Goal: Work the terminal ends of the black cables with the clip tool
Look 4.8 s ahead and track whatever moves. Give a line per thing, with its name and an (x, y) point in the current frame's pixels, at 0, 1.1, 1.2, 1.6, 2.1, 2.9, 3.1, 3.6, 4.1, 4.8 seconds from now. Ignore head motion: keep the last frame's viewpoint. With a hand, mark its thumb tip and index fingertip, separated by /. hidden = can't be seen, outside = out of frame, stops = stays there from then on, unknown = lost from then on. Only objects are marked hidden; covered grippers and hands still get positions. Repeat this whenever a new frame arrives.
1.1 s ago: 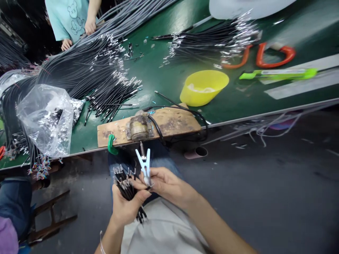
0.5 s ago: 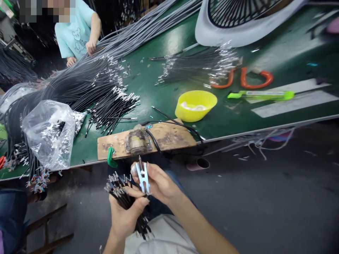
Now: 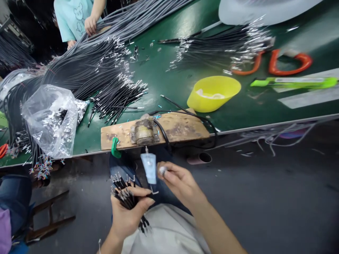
bundle of black cables: (130, 202) (139, 211) (139, 211) (138, 211) (137, 206) (129, 200) (127, 197) (130, 196) (137, 205) (139, 211)
left hand: (150, 198)/(150, 197) (149, 192)/(147, 202) (147, 190)/(146, 204) (145, 194)/(144, 199) (148, 194)/(149, 198) (150, 199)/(144, 198) (145, 192)/(141, 193) (151, 192)/(148, 194) (151, 193)/(151, 202) (144, 188)/(147, 203)
right hand: (163, 172)/(159, 173) (150, 184)/(154, 198) (152, 184)/(154, 197) (154, 185)/(147, 191) (153, 185)/(153, 192) (149, 167)/(149, 177) (148, 155)/(142, 167) (160, 156)/(149, 166) (146, 183)/(149, 196) (147, 187)/(145, 188)

